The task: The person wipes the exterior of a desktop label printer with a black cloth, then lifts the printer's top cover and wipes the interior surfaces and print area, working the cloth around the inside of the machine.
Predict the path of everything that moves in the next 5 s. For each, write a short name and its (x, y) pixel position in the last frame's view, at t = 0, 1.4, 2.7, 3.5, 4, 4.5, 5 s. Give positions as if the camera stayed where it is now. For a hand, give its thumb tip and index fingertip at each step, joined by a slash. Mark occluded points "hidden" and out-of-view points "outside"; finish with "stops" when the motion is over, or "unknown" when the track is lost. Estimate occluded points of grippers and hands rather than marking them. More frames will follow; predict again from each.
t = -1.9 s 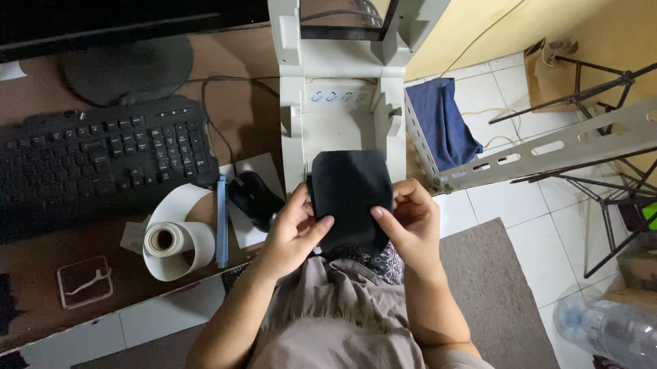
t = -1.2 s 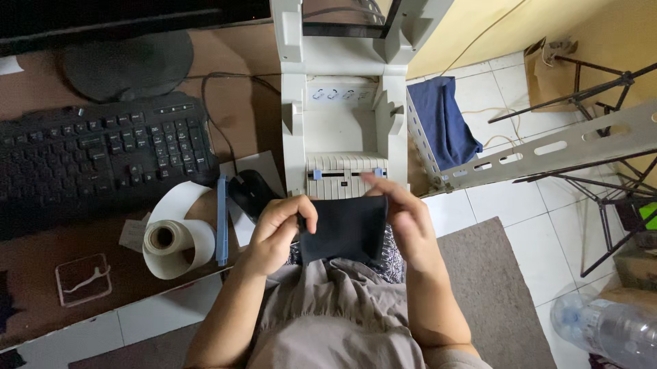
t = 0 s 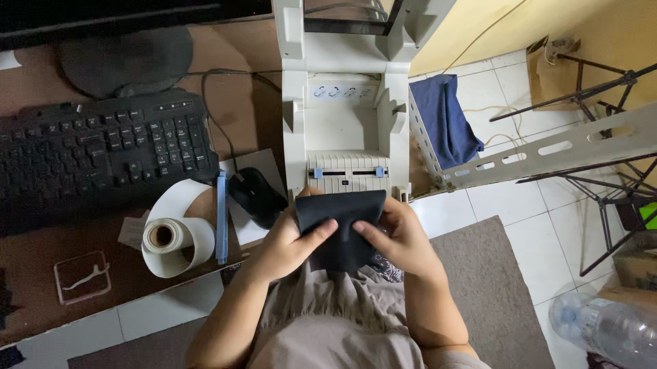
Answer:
black cloth: (341, 225) (339, 188) (405, 179) (395, 163) (392, 170) (404, 124) (421, 179)
left hand: (334, 224)/(330, 206) (295, 194)/(287, 155) (293, 193)/(276, 155) (332, 179)/(325, 143) (337, 178)/(335, 156) stops
right hand: (357, 226)/(354, 206) (363, 201)/(342, 175) (416, 182)/(403, 167) (420, 180)/(395, 149) (412, 192)/(401, 154) (416, 143)/(404, 104) (444, 192)/(431, 160)

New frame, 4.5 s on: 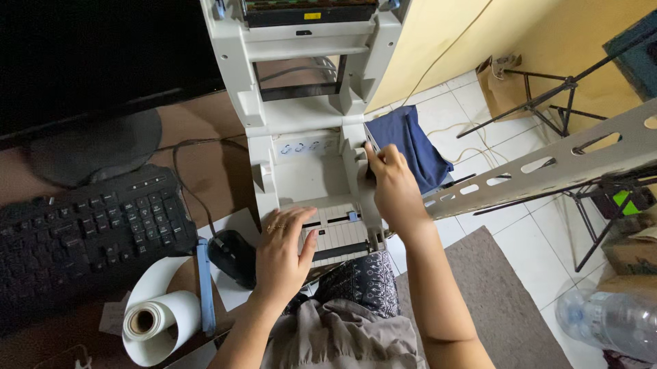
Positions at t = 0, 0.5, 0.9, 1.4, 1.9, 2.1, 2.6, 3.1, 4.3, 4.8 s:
black cloth: (371, 164) (394, 215) (348, 140) (382, 229) (311, 165) (322, 179) (301, 175) (292, 177) (290, 173) (310, 178)
left hand: (315, 230)/(311, 211) (313, 231)/(311, 211) (312, 232)/(311, 211) (305, 231)/(289, 199) (297, 231)/(272, 196) stops
right hand: (386, 180)/(367, 146) (418, 225)/(400, 196) (369, 154)/(347, 132) (402, 240)/(382, 219) (327, 174)/(322, 163) (341, 190)/(337, 180) (312, 175)/(299, 169) (308, 178)/(289, 171) (304, 176)/(295, 171) (323, 180)/(312, 167)

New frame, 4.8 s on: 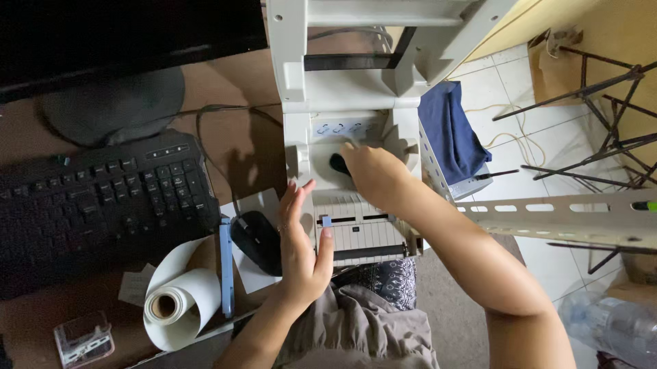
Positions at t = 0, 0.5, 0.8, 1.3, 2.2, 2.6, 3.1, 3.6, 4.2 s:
black cloth: (339, 164) (328, 175) (325, 179) (322, 188) (323, 179) (321, 179) (351, 139) (347, 150) (324, 154)
left hand: (325, 226)/(300, 189) (325, 222)/(303, 184) (326, 221)/(303, 184) (325, 222)/(304, 185) (327, 223)/(311, 188) (330, 227)/(316, 191) (332, 228)/(314, 191) (330, 224)/(323, 193) (330, 223)/(330, 201)
right hand: (353, 168)/(343, 152) (349, 181)/(331, 169) (336, 175)/(332, 173) (330, 183)/(319, 176) (337, 179)/(320, 166) (329, 188)/(324, 168) (363, 148)/(356, 130) (354, 168)/(359, 152) (342, 163)/(322, 145)

